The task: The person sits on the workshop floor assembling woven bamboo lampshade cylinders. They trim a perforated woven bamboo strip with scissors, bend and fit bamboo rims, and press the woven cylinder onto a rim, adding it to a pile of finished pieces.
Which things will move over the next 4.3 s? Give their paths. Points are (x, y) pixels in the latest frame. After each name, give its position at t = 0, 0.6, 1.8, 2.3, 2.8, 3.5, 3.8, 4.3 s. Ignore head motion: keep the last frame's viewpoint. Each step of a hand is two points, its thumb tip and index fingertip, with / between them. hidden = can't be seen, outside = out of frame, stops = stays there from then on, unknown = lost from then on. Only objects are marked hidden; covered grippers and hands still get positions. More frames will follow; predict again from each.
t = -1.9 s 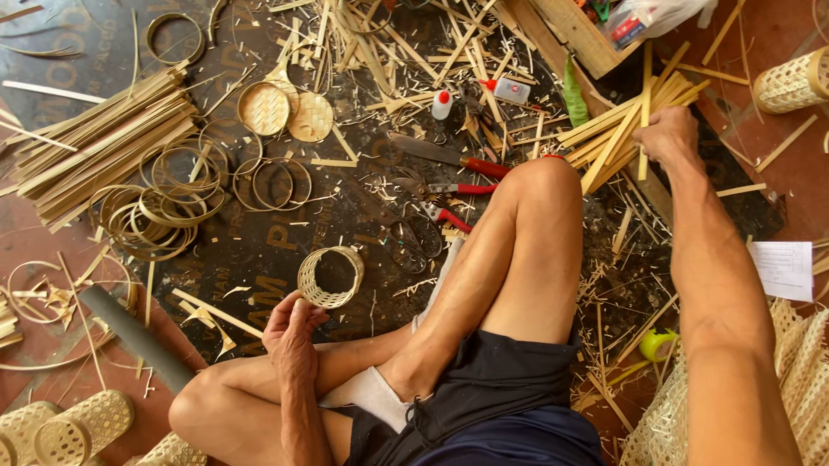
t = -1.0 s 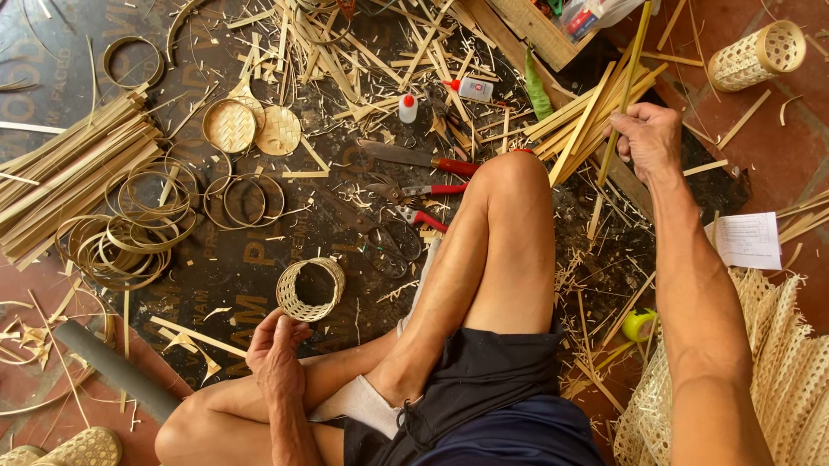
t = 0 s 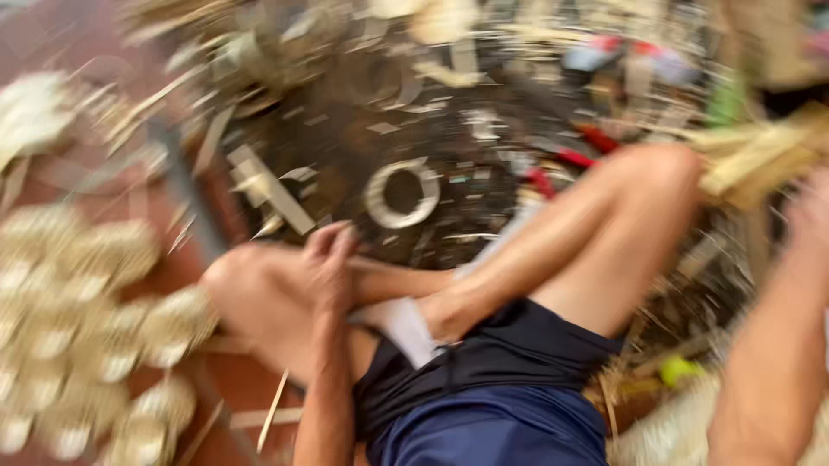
gray plastic pipe: (185, 194) (185, 194) (185, 194) (185, 194) (185, 194) (144, 188) (321, 192) (361, 221)
thin bamboo rim strip: hidden (781, 213) (781, 215) (713, 191) (643, 166) (524, 161) (494, 191) (526, 247)
left hand: (346, 233)/(346, 226) (338, 236)/(337, 232) (343, 236)/(343, 232) (273, 223)/(275, 220) (213, 191)/(195, 189) (180, 210)/(154, 201) (334, 232)/(337, 206) (359, 246)/(399, 241)
right hand: (818, 151)/(818, 152) (737, 167)/(738, 186) (758, 194)/(755, 189) unknown

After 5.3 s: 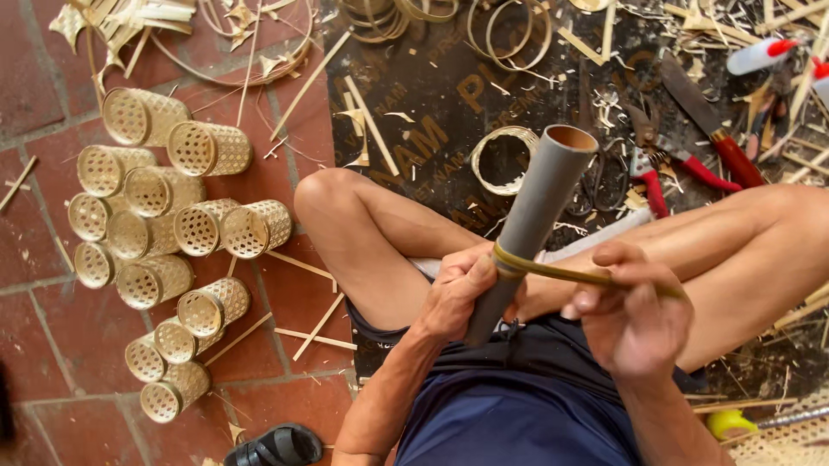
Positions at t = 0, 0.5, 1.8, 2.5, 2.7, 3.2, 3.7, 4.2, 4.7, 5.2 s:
woven bamboo cylinder: (505, 160) (505, 160) (505, 160) (505, 160) (505, 160) (505, 160) (514, 144) (501, 163) stops
gray plastic pipe: (528, 233) (575, 249) (516, 246) (259, 124) (272, 131) (297, 130) stops
thin bamboo rim strip: (563, 273) (539, 240) (516, 240) (634, 234) (632, 238) (664, 215) (666, 209) (565, 221) (410, 233) (423, 210)
red-handled pruning shears: (654, 158) (654, 158) (654, 158) (654, 158) (654, 158) (654, 158) (654, 158) (654, 158) (654, 158) (653, 113)
left hand: (485, 264)/(522, 271) (534, 284)/(534, 230) (491, 265)/(510, 260) (268, 120)/(263, 140) (283, 122)/(267, 141) (503, 205)/(504, 175) (468, 142)/(475, 133) (461, 215)/(473, 191) (391, 260)/(396, 243) (442, 227)/(448, 219)
right hand: (648, 292)/(621, 274) (525, 264)/(532, 247) (560, 263)/(540, 194) (709, 217)/(685, 201) (698, 220)/(682, 202) (753, 187)/(730, 178) (750, 184)/(726, 177) (631, 196)/(611, 187) (626, 193)/(678, 152) (646, 127)/(654, 103)

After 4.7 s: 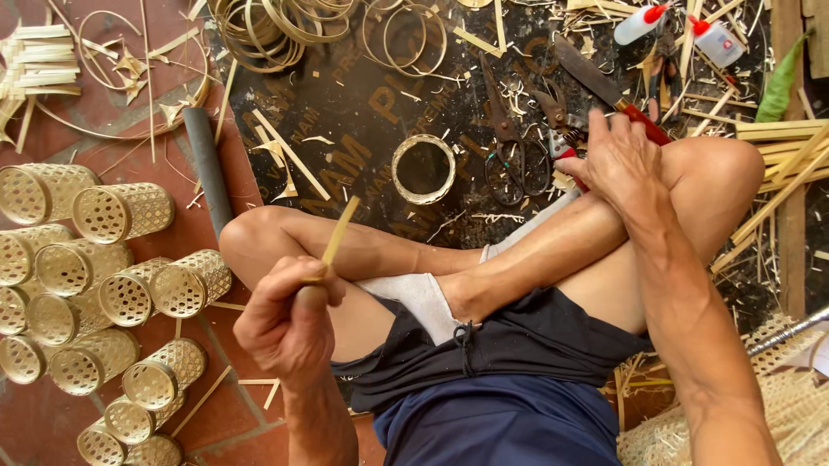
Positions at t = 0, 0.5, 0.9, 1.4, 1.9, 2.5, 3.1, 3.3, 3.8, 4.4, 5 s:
thin bamboo rim strip: (329, 252) (335, 219) (263, 212) (266, 214) (266, 228) (375, 206) (480, 265) (478, 272) (493, 269) (541, 196) (507, 85)
red-handled pruning shears: (565, 133) (557, 88) (448, 241) (448, 255) (517, 124) (537, 115) stops
left hand: (315, 284)/(316, 265) (372, 237)/(377, 228) (391, 236)/(387, 229) (399, 245)/(390, 236) (352, 272)/(352, 266) (291, 289)/(309, 283) (388, 281)/(409, 288) (366, 277)/(389, 282) (372, 277)/(389, 288) (390, 167)/(405, 148) (430, 197)/(412, 171)
right hand: (553, 169)/(590, 121) (557, 103)/(560, 79) (482, 255)/(449, 200) (483, 270)/(446, 220) (529, 137)/(538, 109) (543, 208)/(508, 201) (591, 206)/(569, 219) (604, 227)/(576, 242) (592, 213)/(565, 226) (663, 176)/(642, 180) (596, 100)/(573, 100)

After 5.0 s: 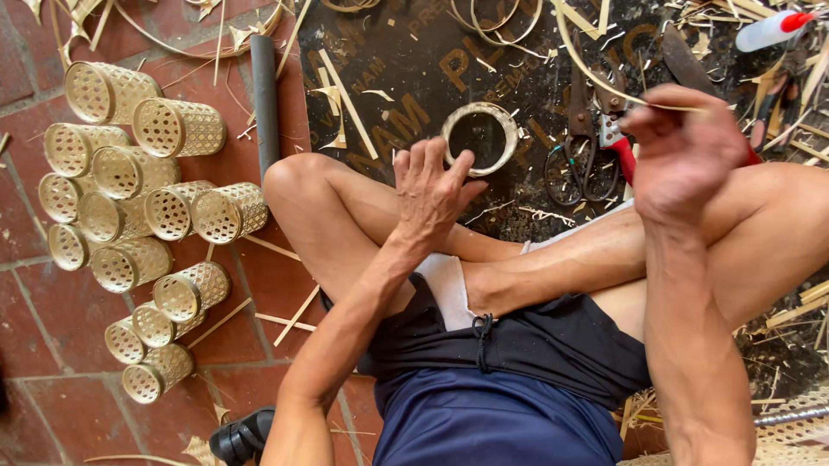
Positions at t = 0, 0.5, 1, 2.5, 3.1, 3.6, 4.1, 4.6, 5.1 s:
woven bamboo cylinder: (478, 140) (478, 140) (484, 143) (499, 210) (480, 204) (483, 251) (484, 250) (464, 148) (469, 143)
thin bamboo rim strip: (602, 84) (549, 78) (549, 78) (549, 78) (549, 78) (549, 78) (549, 78) (549, 78) (558, 71)
left hand: (478, 187)/(467, 156) (456, 172)/(464, 154) (464, 174)/(466, 168) (475, 234)/(486, 223) (481, 246)/(482, 225) (498, 319)/(504, 294) (476, 305)/(489, 282) (461, 193)/(478, 179) (457, 183)/(469, 163)
right hand: (697, 120)/(669, 114) (522, 187)/(531, 144) (507, 164)/(519, 167) (492, 236)/(513, 163) (504, 250)/(510, 206) (521, 287)/(507, 251) (494, 222)/(491, 211) (531, 107)/(534, 98) (532, 161)/(534, 159)

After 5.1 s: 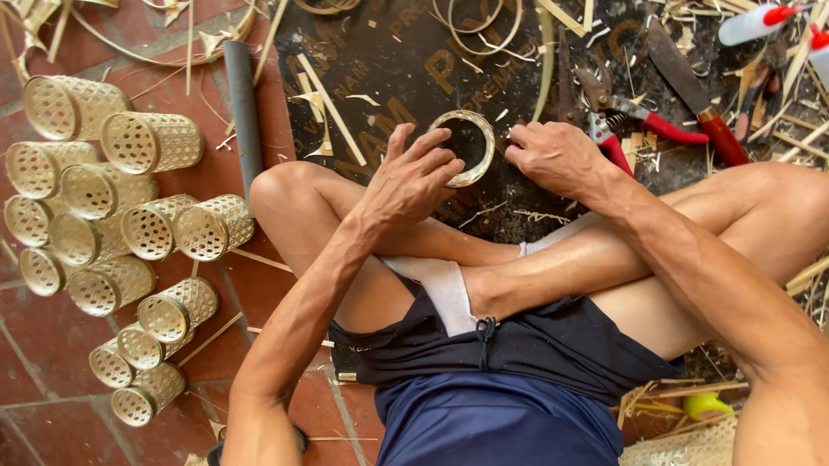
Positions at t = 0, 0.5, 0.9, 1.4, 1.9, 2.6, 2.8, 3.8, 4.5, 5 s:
thin bamboo rim strip: (545, 71) (548, 233) (510, 185) (453, 115) (458, 115) (457, 107) (457, 108) (460, 108) (459, 117) (464, 126)
left hand: (447, 186)/(459, 166) (414, 172)/(438, 155) (375, 218)/(397, 209) (463, 214)/(456, 202) (467, 194)/(465, 178) (457, 182)/(459, 170) (458, 171)/(455, 168) (464, 171)/(466, 168) (448, 201)/(456, 184) (452, 204)/(450, 198)
right hand: (521, 160)/(523, 158) (718, 232)/(686, 212) (638, 127)/(608, 129) (489, 205)/(486, 187) (494, 194)/(483, 180) (490, 194)/(486, 181) (490, 198)/(484, 185) (494, 194)/(486, 182) (477, 186)/(476, 177) (473, 195)/(469, 175)

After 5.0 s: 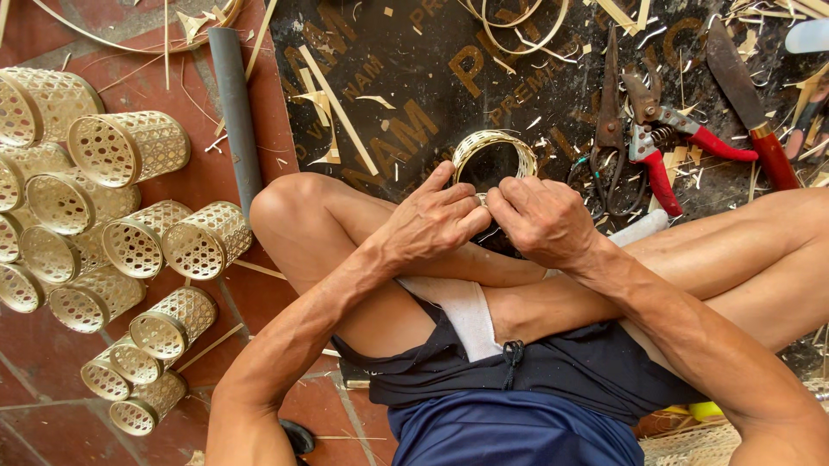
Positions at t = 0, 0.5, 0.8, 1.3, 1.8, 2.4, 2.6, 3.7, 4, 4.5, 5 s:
woven bamboo cylinder: (494, 168) (495, 169) (492, 173) (511, 310) (483, 320) (491, 323) (503, 334) (494, 333) (503, 337) (505, 340) (516, 331)
thin bamboo rim strip: (494, 137) (492, 140) (490, 145) (516, 289) (478, 291) (467, 287) (484, 310) (495, 313) (506, 314) (508, 315) (535, 322)
left hand: (475, 220)/(474, 214) (477, 222)/(471, 220) (478, 227)/(477, 218) (475, 396)/(486, 362) (481, 382)/(489, 354) (485, 375)/(496, 352) (487, 400)/(498, 376) (482, 404)/(477, 399) (487, 407)/(491, 409) (492, 415)/(492, 409) (518, 417)/(516, 412)
right hand: (499, 212)/(497, 191) (511, 211)/(518, 208) (517, 223)/(515, 212) (567, 368)/(543, 349) (520, 369)/(509, 354) (512, 287)/(509, 273) (500, 317)/(496, 293) (520, 404)/(498, 372) (512, 401)/(512, 392) (511, 405)/(498, 360) (521, 388)/(505, 360)

